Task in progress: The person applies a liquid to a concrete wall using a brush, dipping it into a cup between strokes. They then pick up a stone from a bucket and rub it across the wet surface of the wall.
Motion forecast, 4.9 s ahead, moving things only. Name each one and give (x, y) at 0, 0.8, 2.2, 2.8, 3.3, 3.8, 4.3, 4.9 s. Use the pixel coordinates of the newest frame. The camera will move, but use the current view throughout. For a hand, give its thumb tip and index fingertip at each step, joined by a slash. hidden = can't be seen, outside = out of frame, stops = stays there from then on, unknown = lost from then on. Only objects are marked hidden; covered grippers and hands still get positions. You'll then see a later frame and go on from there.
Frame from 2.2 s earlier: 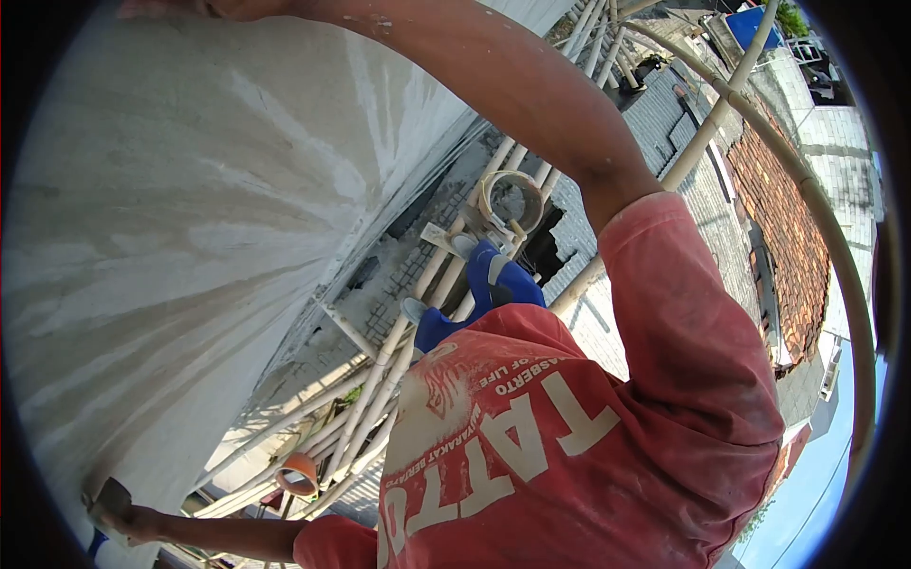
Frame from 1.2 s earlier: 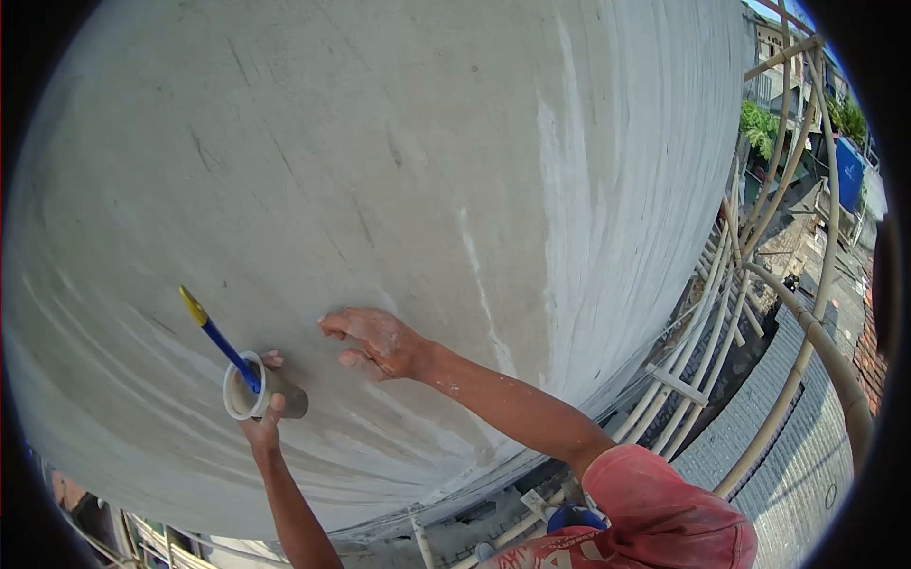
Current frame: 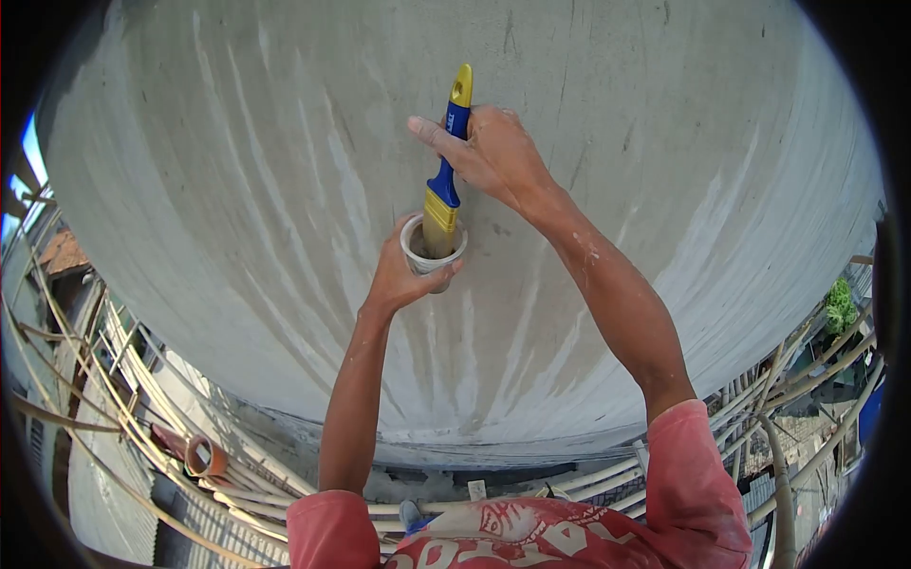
blue and yellow paintbrush: (448, 164) (529, 108) hidden hidden hidden hidden hidden hidden
right hand: (409, 137)/(456, 167) (564, 65)/(551, 96) unknown

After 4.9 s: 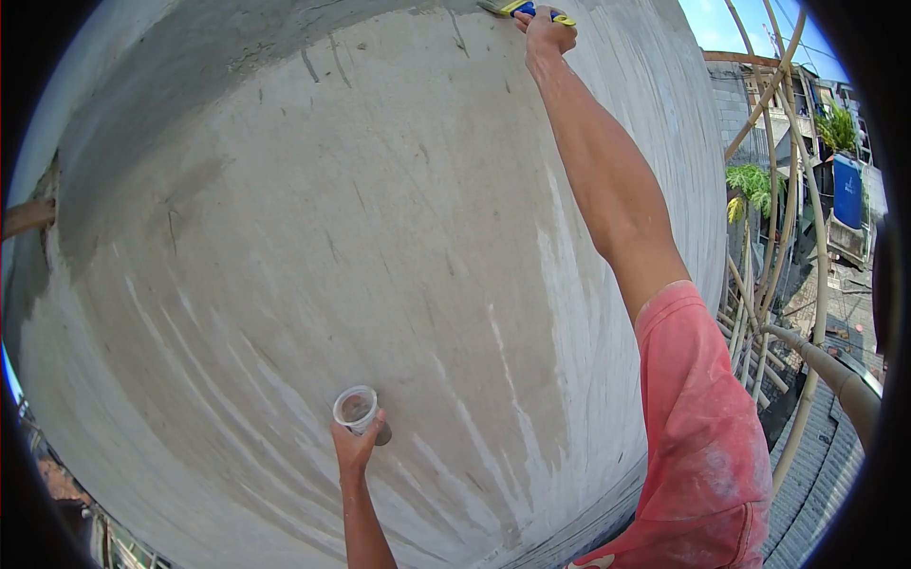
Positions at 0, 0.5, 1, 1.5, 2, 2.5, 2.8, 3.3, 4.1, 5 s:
clear plastic cup: (359, 411) (358, 414) (386, 513) outside outside outside (428, 544) (454, 534) (343, 434) (322, 427)
blue and yellow paintbrush: (525, 10) (516, 53) (321, 105) (370, 154) (545, 104) (526, 111) (455, 440) (441, 519) (386, 183) outside
left hand: (382, 411)/(362, 396) (381, 418)/(364, 400) (413, 516)/(387, 501) outside outside outside/(419, 559) (450, 542)/(420, 533) (475, 538)/(442, 523) (362, 433)/(350, 421) (344, 431)/(328, 414)
right hand: (537, 5)/(533, 7) (523, 51)/(525, 47) (333, 132)/(325, 122) (399, 169)/(379, 165) (528, 125)/(527, 113) (530, 112)/(534, 102) (457, 405)/(463, 411) (432, 513)/(444, 508) (431, 162)/(417, 174) outside

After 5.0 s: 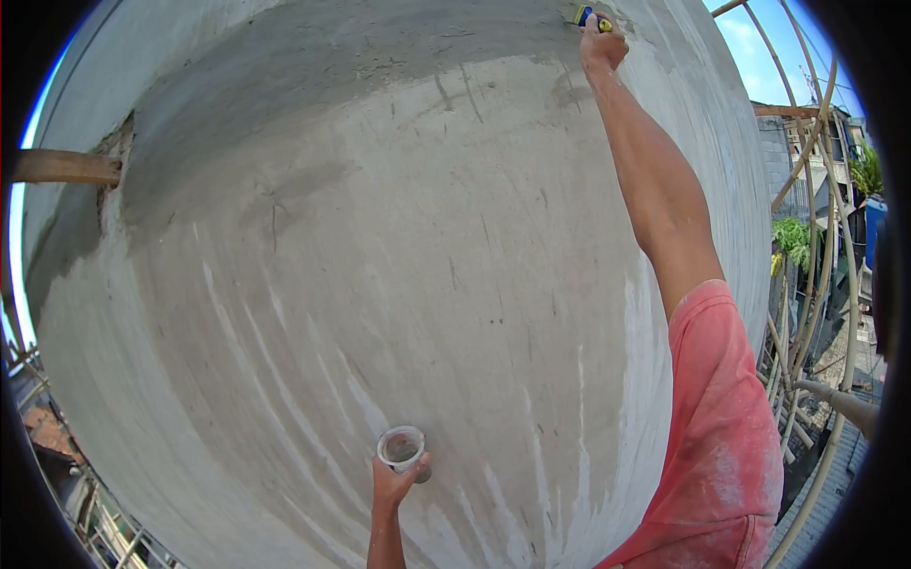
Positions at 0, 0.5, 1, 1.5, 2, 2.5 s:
clear plastic cup: (403, 451) (404, 450) (404, 450) (404, 450) (410, 536) outside
blue and yellow paintbrush: (588, 18) (251, 66) (569, 27) (303, 68) (447, 41) (477, 38)
left hand: (430, 457)/(409, 438) (433, 456)/(411, 438) (431, 456)/(410, 436) (431, 454)/(409, 435) (439, 542)/(418, 521) outside
right hand: (591, 17)/(594, 15) (254, 74)/(259, 64) (563, 20)/(566, 17) (305, 57)/(309, 61) (438, 33)/(446, 33) (475, 42)/(476, 34)

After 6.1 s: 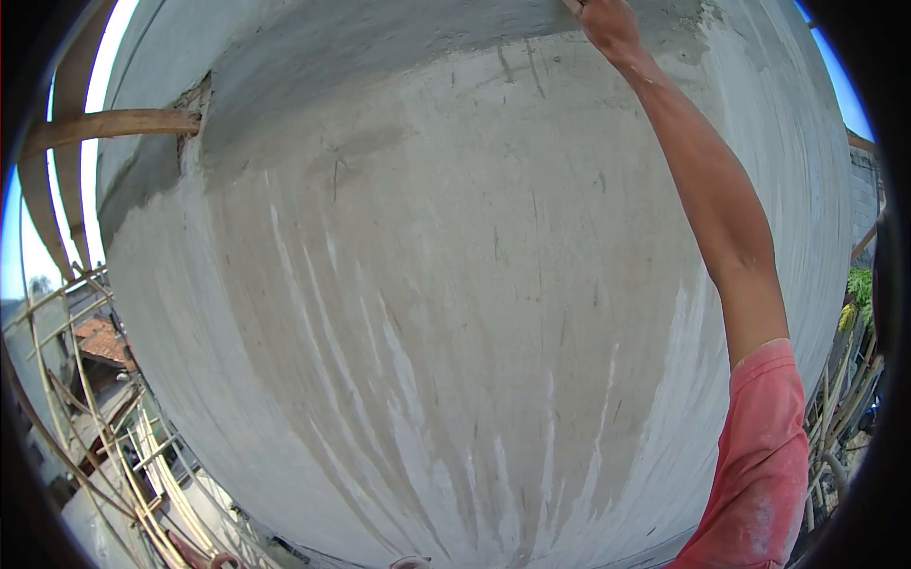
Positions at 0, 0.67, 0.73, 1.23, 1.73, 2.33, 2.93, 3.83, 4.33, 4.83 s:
clear plastic cup: hidden outside outside (407, 568) (423, 558) (495, 482) (538, 524) (541, 520) (536, 500) (532, 494)
blue and yellow paintbrush: hidden (670, 38) (678, 37) (348, 79) (493, 274) (611, 468) (562, 508) (579, 507) (583, 488) (583, 485)

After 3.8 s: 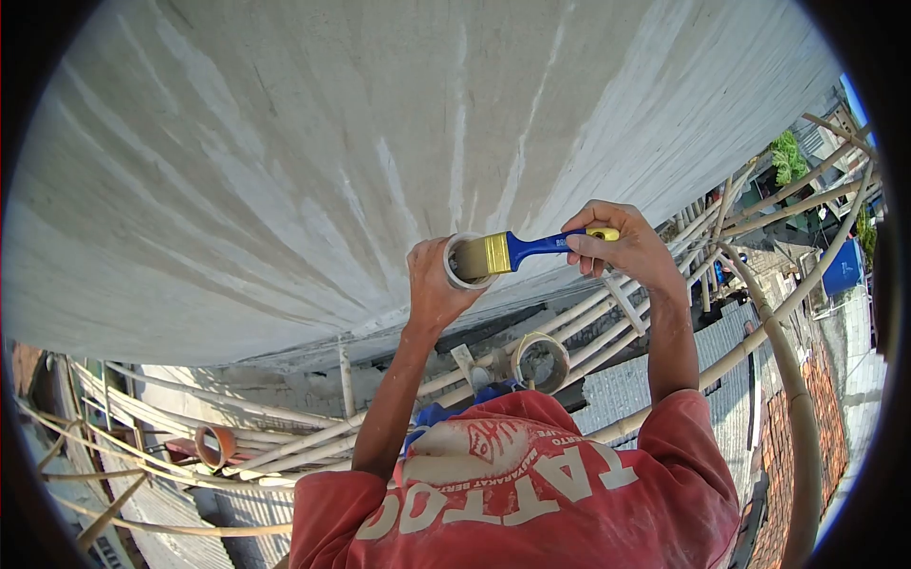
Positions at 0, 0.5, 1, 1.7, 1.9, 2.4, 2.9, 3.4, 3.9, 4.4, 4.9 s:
clear plastic cup: (470, 262) (458, 234) (452, 226) (296, 171) (297, 162) stops
blue and yellow paintbrush: (532, 248) (539, 220) (538, 215) hidden hidden hidden hidden hidden hidden hidden hidden
left hand: (490, 278)/(463, 241) (485, 249)/(449, 216) (482, 240)/(450, 209) (338, 175)/(291, 152) (334, 165)/(285, 139) (333, 169)/(302, 151) (331, 181)/(296, 158) (333, 172)/(300, 152) unknown
right hand: (572, 234)/(568, 231) (584, 241)/(586, 219) (582, 236)/(584, 220) unknown

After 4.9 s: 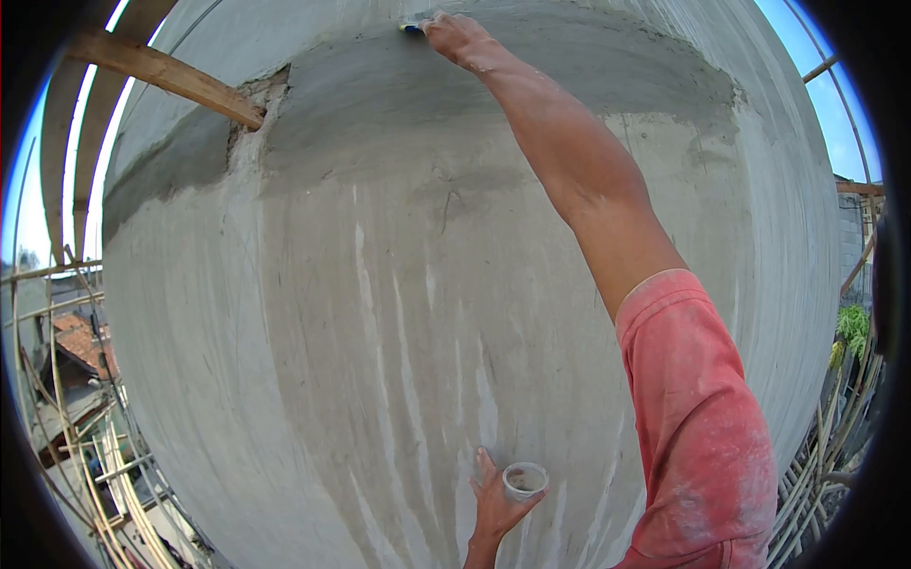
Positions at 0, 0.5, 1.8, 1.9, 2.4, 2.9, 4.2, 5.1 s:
blue and yellow paintbrush: (421, 26) (532, 9) (508, 19) (555, 23) (564, 29) (574, 36) hidden hidden
right hand: (435, 32)/(437, 28) (532, 21)/(534, 23) (526, 13)/(536, 18) (582, 20)/(590, 25) (548, 29)/(549, 31) (588, 29)/(606, 33) (563, 26)/(571, 32) (532, 27)/(537, 30)

